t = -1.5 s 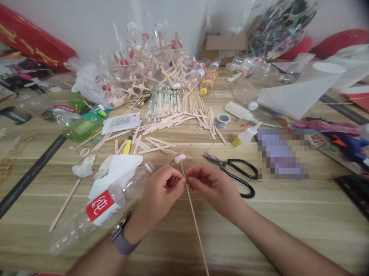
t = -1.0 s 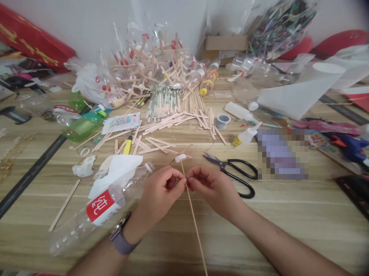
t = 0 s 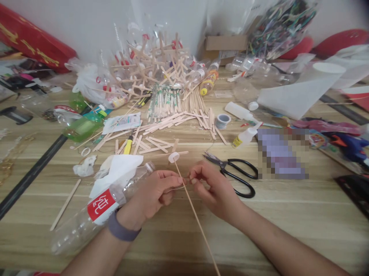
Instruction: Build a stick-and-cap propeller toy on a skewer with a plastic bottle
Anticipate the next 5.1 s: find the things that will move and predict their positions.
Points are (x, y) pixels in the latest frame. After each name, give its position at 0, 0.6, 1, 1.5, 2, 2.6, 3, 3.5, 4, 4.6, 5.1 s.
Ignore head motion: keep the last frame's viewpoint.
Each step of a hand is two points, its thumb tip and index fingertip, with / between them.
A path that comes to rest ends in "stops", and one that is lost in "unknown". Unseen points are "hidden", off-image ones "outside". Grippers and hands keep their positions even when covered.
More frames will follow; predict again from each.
wooden skewer with white cap and stick propeller: (191, 203) (194, 204) (192, 204) (193, 204) (194, 203) (194, 203) (200, 203) stops
thin pale string: (186, 182) (184, 188) (183, 193) (184, 194) (185, 190) (185, 190) (188, 185) (187, 189) (190, 195) (188, 192) (190, 196)
left hand: (186, 180)/(179, 186) (186, 182)/(180, 187) (185, 186)/(179, 189) (186, 188)/(178, 190) (188, 185)/(180, 189) (187, 185)/(182, 190) (189, 183)/(179, 192) (190, 186)/(184, 196) unknown
right hand: (194, 180)/(193, 183) (189, 178)/(190, 181) (188, 183)/(191, 186) (187, 183)/(189, 186) (189, 179)/(188, 182) (189, 177)/(190, 180) (189, 175)/(192, 177) (186, 176)/(190, 181) (190, 182)/(200, 183) (189, 178)/(200, 177) (190, 178)/(202, 180)

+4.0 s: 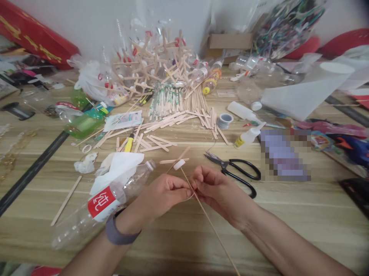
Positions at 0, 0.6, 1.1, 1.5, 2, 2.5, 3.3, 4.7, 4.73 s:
wooden skewer with white cap and stick propeller: (201, 204) (200, 203) (199, 203) (198, 201) (200, 200) (197, 197) (144, 142) (210, 190) (210, 190)
thin pale string: (191, 195) (189, 191) (191, 195) (191, 196) (190, 190) (189, 180) (188, 168) (198, 177) (198, 177)
right hand: (192, 181)/(201, 182) (190, 177)/(201, 177) (192, 177)/(203, 179) (191, 178)/(202, 179) (193, 174)/(205, 177) (194, 168)/(193, 182) (216, 165)/(225, 175) (198, 170)/(203, 179) (198, 169)/(203, 179)

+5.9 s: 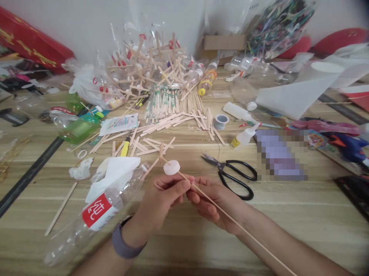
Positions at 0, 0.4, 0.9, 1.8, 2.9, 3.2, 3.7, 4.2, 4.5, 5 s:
wooden skewer with white cap and stick propeller: (208, 197) (204, 198) (188, 180) (185, 180) (186, 180) (187, 180) (187, 181) (187, 180) (188, 181) (189, 183)
thin pale string: (191, 182) (186, 177) (180, 182) (184, 180) (185, 180) (187, 179) (186, 180) (186, 180) (188, 180) (189, 182)
left hand: (191, 181)/(194, 184) (188, 177)/(189, 180) (186, 171)/(181, 177) (188, 176)/(178, 186) (185, 175)/(178, 186) (186, 177)/(180, 189) (186, 175)/(181, 187) (186, 177)/(183, 188) (188, 178)/(185, 189) (188, 179)/(184, 190)
right hand: (184, 181)/(187, 192) (182, 179)/(185, 191) (195, 191)/(192, 195) (187, 183)/(186, 184) (189, 180)/(186, 184) (191, 176)/(192, 184) (190, 181)/(187, 185) (191, 179)/(188, 185) (191, 177)/(191, 185) (191, 179)/(192, 187)

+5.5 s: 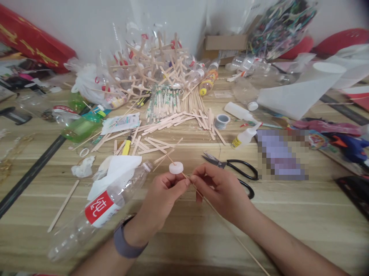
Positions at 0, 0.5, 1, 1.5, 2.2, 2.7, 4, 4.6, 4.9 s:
wooden skewer with white cap and stick propeller: (199, 192) (192, 182) (192, 182) (191, 181) (191, 183) (191, 182) (189, 185) (188, 184) (185, 183)
left hand: (191, 179)/(186, 190) (190, 178)/(189, 186) (190, 181)/(187, 187) (191, 179)/(190, 188) (190, 177)/(185, 190) (190, 178)/(188, 191) (182, 173)/(184, 186) (182, 173)/(180, 183) (184, 174)/(180, 182)
right hand: (190, 176)/(193, 185) (191, 176)/(195, 185) (193, 178)/(195, 185) (191, 177)/(196, 186) (195, 184)/(192, 191) (195, 180)/(196, 189) (186, 186)/(187, 185) (187, 187)/(184, 182) (191, 191)/(183, 194)

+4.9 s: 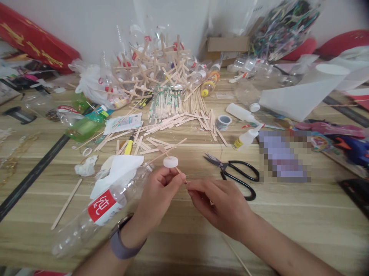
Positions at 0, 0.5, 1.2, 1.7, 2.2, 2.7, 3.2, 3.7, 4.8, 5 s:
wooden skewer with white cap and stick propeller: (187, 182) (187, 185) (199, 196) (203, 196) (205, 196) (209, 192) (208, 195) (206, 199) stops
thin pale string: (186, 182) (186, 183) (189, 183) (191, 182) (192, 183) (195, 178) (195, 178) (195, 183) stops
left hand: (186, 174)/(182, 182) (185, 173)/(179, 182) (186, 174)/(183, 186) (189, 176)/(190, 188) (189, 178)/(192, 189) (192, 177)/(188, 187) (187, 185)/(194, 178) (194, 182)/(193, 186) (196, 181)/(189, 191) (197, 183)/(189, 190)
right hand: (193, 191)/(185, 194) (194, 190)/(189, 191) (188, 180)/(193, 190) (190, 182)/(197, 194) (193, 183)/(197, 193) (193, 177)/(202, 189) (192, 178)/(200, 189) (191, 181)/(199, 192) (195, 182)/(201, 195) (193, 180)/(202, 195)

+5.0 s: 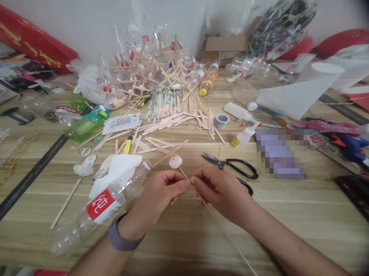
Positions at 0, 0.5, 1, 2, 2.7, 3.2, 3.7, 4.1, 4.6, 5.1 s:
wooden skewer with white cap and stick propeller: (201, 198) (200, 200) (200, 198) (198, 199) (195, 190) (191, 187) (191, 187) (191, 186) (190, 187) (196, 194)
thin pale string: (190, 181) (190, 180) (189, 182) (188, 184) (183, 175) (183, 174) (182, 170) (180, 169) stops
left hand: (194, 181)/(187, 188) (190, 182)/(186, 188) (193, 182)/(188, 188) (189, 185)/(186, 189) (186, 178)/(182, 180) (186, 177)/(184, 180) (185, 176)/(184, 173) (186, 175)/(178, 178) (183, 176)/(184, 181) (183, 176)/(183, 180)
right hand: (191, 178)/(199, 192) (191, 175)/(196, 187) (191, 180)/(191, 188) (190, 178)/(191, 182) (188, 189)/(194, 198) (184, 192)/(194, 198) (186, 190)/(194, 198) (186, 190)/(193, 198) (185, 190)/(190, 198) (187, 181)/(193, 191)

